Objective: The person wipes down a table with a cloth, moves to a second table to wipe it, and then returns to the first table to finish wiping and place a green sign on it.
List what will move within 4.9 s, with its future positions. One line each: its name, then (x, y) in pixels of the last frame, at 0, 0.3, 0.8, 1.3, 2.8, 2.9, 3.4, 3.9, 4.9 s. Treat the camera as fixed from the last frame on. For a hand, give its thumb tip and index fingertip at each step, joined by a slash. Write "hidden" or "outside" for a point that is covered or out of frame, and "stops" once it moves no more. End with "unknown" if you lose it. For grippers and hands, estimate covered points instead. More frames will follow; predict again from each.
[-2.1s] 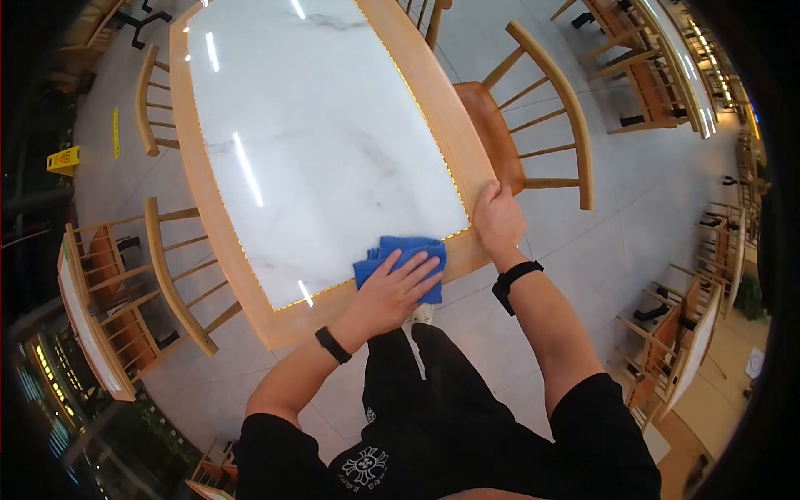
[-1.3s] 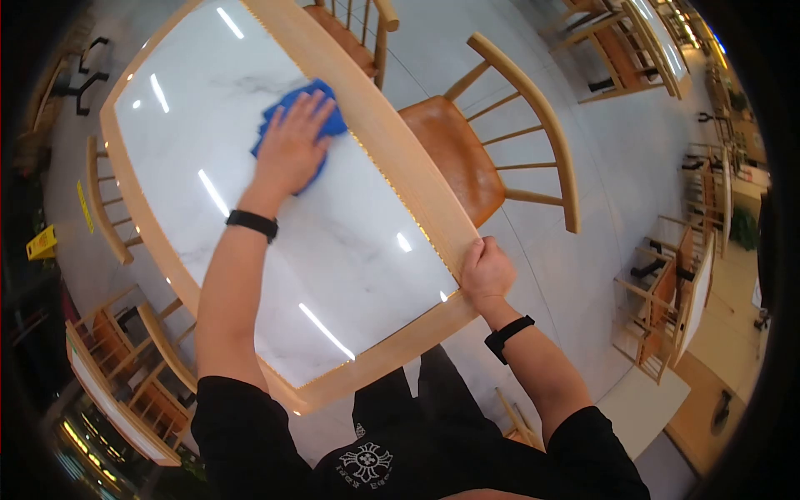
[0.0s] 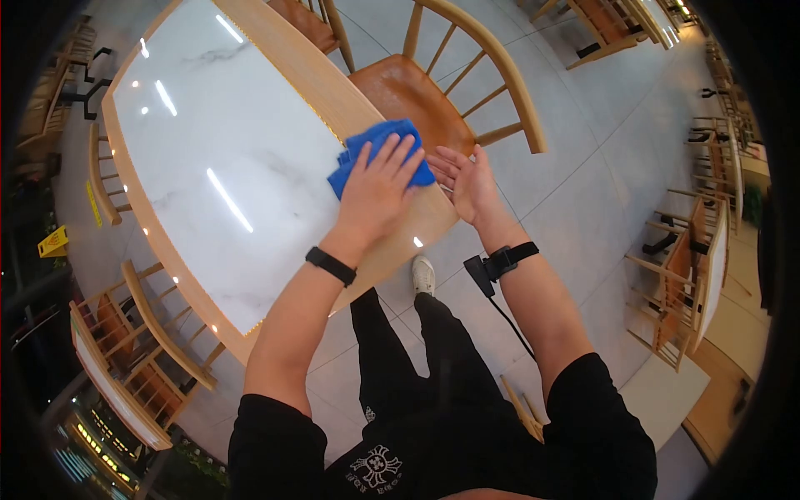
blue cloth: (381, 161) (408, 219) (283, 176) (212, 75) (288, 286) (277, 273) (182, 161) (159, 112) (203, 242)
left hand: (411, 188)/(419, 151) (434, 255)/(450, 219) (307, 192)/(304, 150) (229, 65)/(222, 46) (320, 291)/(292, 263) (307, 280)/(281, 251) (198, 150)/(184, 131) (168, 95)/(158, 87) (223, 236)/(200, 218)
right hand: (477, 142)/(434, 151) (479, 160)/(447, 172) (398, 150)/(415, 164) (405, 157)/(416, 165) (396, 149)/(415, 163) (396, 150)/(417, 165) (403, 155)/(418, 166) (407, 160)/(416, 162) (398, 152)/(418, 162)

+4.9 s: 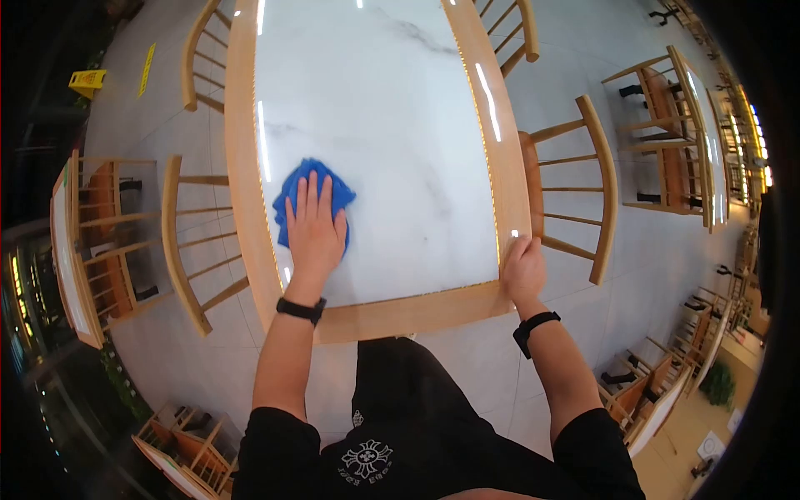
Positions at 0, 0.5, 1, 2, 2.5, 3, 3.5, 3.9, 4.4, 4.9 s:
blue cloth: (314, 204) (292, 319) (250, 192) (244, 85) (268, 192) (332, 303) (325, 168) (325, 48) (399, 12) (480, 84)
left hand: (339, 211)/(325, 179) (315, 321)/(293, 298) (266, 190)/(255, 161) (259, 73)/(246, 56) (291, 189)/(274, 162) (357, 320)/(349, 290) (341, 188)/(351, 150) (346, 41)/(340, 21) (424, 7)/outside (499, 103)/(505, 79)

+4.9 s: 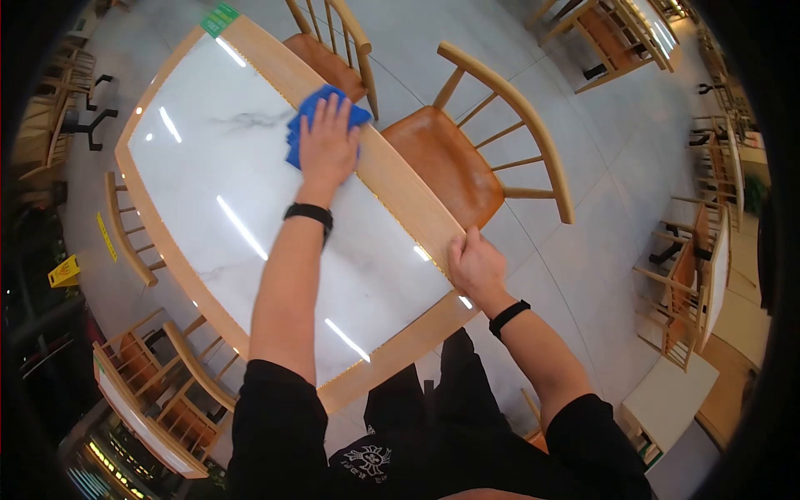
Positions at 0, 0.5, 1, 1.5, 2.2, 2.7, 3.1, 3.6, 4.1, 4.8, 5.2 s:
blue cloth: (326, 125) (423, 234) (449, 290) (423, 349) (373, 387) (505, 338) (634, 182) (667, 148) (690, 128) (689, 60) (688, 55)
left hand: (355, 128)/(345, 100) (452, 244)/(450, 214) (477, 299)/(477, 272) (449, 353)/(449, 335) (354, 383)/(349, 371) (484, 343)/(512, 306) (634, 155)/(638, 157) (669, 122)/(669, 131) (690, 109)/(689, 112) (687, 45)/(687, 51) (685, 40)/(683, 46)
right hand: (455, 239)/(468, 244) (518, 230)/(489, 230) (544, 376)/(540, 387) (569, 330)/(562, 330) (578, 339)/(572, 339) (576, 361)/(567, 372) (623, 331)/(613, 345) (613, 335)/(605, 342) (685, 256)/(680, 260) (686, 209)/(684, 210) (691, 185)/(689, 187)

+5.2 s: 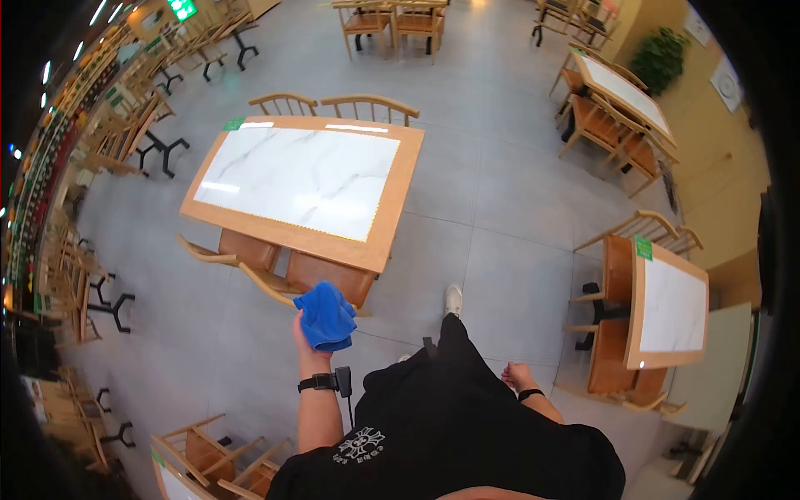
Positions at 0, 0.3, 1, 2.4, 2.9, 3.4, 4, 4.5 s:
blue cloth: (325, 315) (328, 292) (318, 253) (356, 248) (284, 232) (243, 224) (242, 221) (314, 219)
left hand: (299, 309)/(318, 295) (302, 290)/(317, 275) (295, 256)/(304, 246) (373, 238)/(351, 236) (295, 223)/(278, 222) (245, 213)/(233, 215) (246, 209)/(234, 212) (328, 209)/(311, 206)
right hand: (507, 361)/(503, 369) (521, 294)/(520, 302) (434, 164)/(438, 159) (370, 127)/(383, 130) (374, 127)/(386, 131) (378, 127)/(389, 132) (377, 128)/(388, 132) (371, 127)/(384, 130)

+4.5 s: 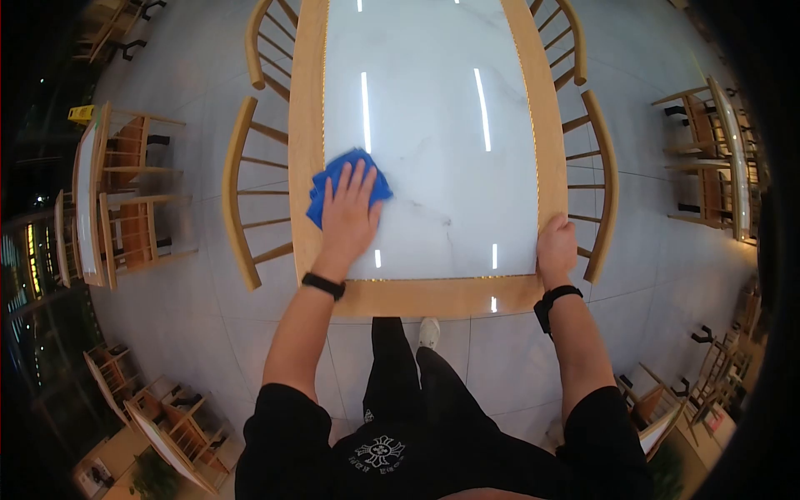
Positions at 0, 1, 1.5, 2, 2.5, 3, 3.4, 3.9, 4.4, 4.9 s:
blue cloth: (348, 189) (370, 102) (379, 45) (401, 90) (432, 265) (438, 230) (421, 86) (417, 28) (437, 56) (489, 224)
left hand: (377, 202)/(371, 169) (396, 113)/(397, 84) (406, 45)/(402, 25) (426, 103)/(427, 77) (460, 294)/(467, 258) (461, 266)/(478, 230) (448, 112)/(457, 81) (447, 33)/(434, 6) (465, 69)/(464, 44) (508, 256)/(524, 224)

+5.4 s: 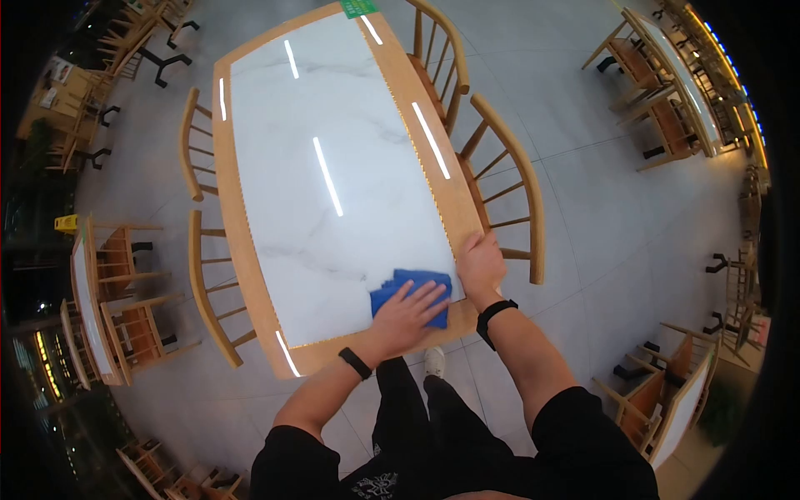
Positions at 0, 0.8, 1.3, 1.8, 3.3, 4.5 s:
blue cloth: (412, 300) (373, 84) (377, 93) (405, 239) (298, 120) (331, 326)
left hand: (432, 329)/(447, 299) (396, 87)/(396, 66) (401, 96)/(397, 74) (435, 258)/(436, 224) (320, 112)/(311, 96) (363, 330)/(340, 305)

